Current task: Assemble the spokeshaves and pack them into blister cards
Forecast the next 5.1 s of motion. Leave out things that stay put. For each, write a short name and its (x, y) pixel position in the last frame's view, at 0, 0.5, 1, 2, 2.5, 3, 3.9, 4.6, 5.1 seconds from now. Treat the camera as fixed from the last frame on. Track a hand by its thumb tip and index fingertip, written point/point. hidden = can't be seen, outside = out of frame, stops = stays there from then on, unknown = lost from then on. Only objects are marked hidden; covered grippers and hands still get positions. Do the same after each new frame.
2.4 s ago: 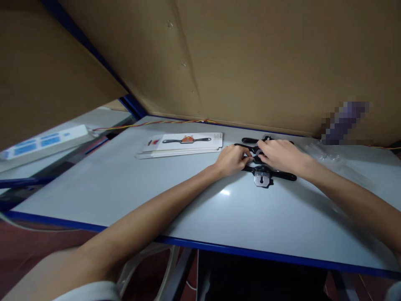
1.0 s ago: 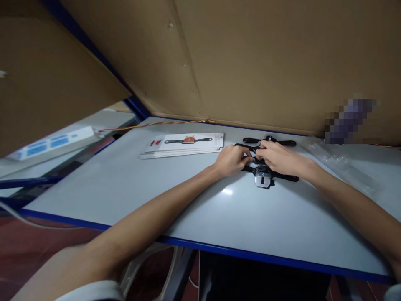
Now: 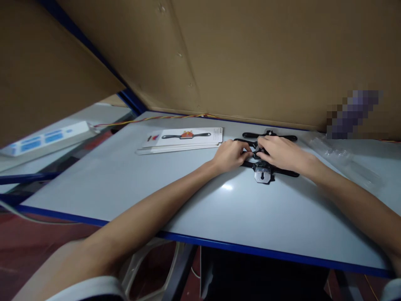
left hand: (250, 153)/(249, 155) (249, 153)/(249, 154) (249, 153)/(249, 153) (254, 153)/(254, 145) stops
right hand: (263, 152)/(260, 153) (266, 155)/(264, 157) (264, 153)/(266, 149) (266, 144)/(260, 146) (264, 146)/(261, 152) (263, 143)/(263, 142) (264, 143)/(263, 146) (267, 142)/(261, 143) (264, 144)/(258, 142)

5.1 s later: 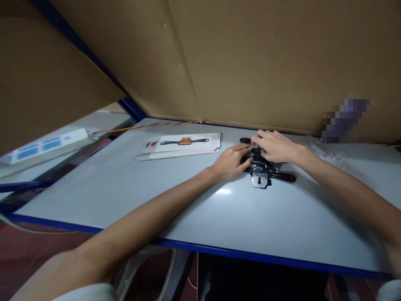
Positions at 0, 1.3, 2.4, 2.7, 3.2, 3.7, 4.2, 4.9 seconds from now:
left hand: (252, 159)/(253, 150) (253, 156)/(252, 144) stops
right hand: (261, 149)/(256, 147) (268, 136)/(269, 134) (263, 139)/(262, 138) (260, 138)/(260, 135) (264, 140)/(259, 141) stops

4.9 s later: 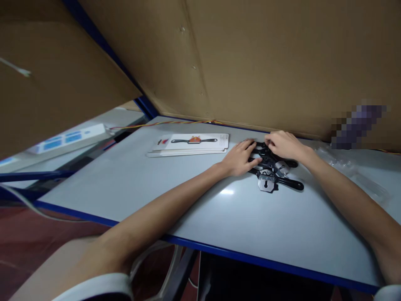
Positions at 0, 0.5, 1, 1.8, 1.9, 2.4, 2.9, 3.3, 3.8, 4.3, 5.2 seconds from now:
silver slotted blade: (266, 185) (266, 185) (266, 185) (266, 185) (266, 185) (266, 185) (266, 185) (266, 185) (266, 185) (272, 179) (281, 168)
left hand: (261, 159)/(258, 145) (261, 159)/(258, 145) (261, 159)/(258, 145) (260, 159)/(257, 145) (260, 159)/(257, 145) (259, 158)/(256, 144) (259, 158)/(258, 145) (272, 164)/(278, 161) unknown
right hand: (271, 143)/(266, 144) (270, 141)/(266, 141) (268, 144)/(267, 144) (269, 145)/(266, 146) (270, 143)/(263, 139) (273, 140)/(265, 134) (277, 131)/(272, 131) (280, 145)/(280, 148) (274, 190)/(272, 178) (268, 174)/(272, 180) (293, 176)/(287, 179)

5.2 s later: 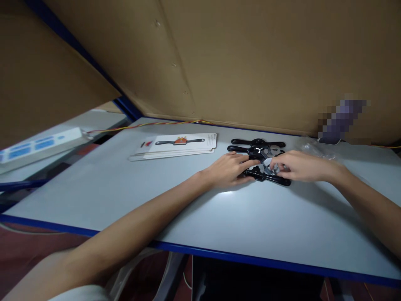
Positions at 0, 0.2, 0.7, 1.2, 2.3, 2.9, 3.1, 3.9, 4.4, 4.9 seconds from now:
silver slotted blade: (269, 166) (268, 167) (270, 166) (254, 170) (253, 169) (253, 171) (253, 172) (252, 171) (252, 171) hidden
left hand: (253, 178)/(258, 164) (250, 173)/(255, 168) (246, 175)/(243, 172) (251, 180)/(253, 166) (252, 179)/(254, 168) (255, 181)/(257, 173) (255, 181)/(259, 172) (256, 182)/(258, 174) (254, 182)/(254, 171) (255, 183)/(250, 174)
right hand: (281, 172)/(276, 175) (280, 174)/(275, 178) (277, 169)/(276, 171) (261, 173)/(258, 178) (265, 172)/(257, 176) (257, 174)/(257, 178) (257, 176)/(257, 178) (263, 174)/(258, 179) (262, 178)/(255, 180) (261, 177)/(264, 179)

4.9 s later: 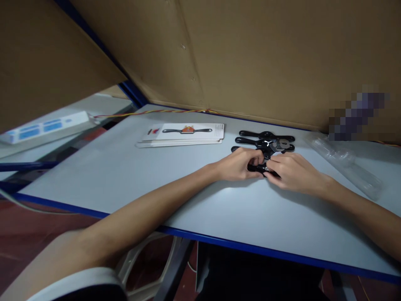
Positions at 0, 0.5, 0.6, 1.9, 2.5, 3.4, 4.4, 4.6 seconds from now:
left hand: (263, 176)/(258, 167) (263, 176)/(257, 168) (263, 176)/(261, 165) (264, 177)/(266, 163) (263, 176)/(266, 163) (263, 177)/(258, 167) (264, 177)/(259, 164) (260, 174)/(262, 163)
right hand: (269, 170)/(271, 173) (278, 174)/(276, 173) (279, 172)/(268, 170) (281, 175)/(264, 170) (279, 178)/(267, 174) (274, 168)/(275, 173) (266, 168)/(268, 167) (266, 167)/(268, 169)

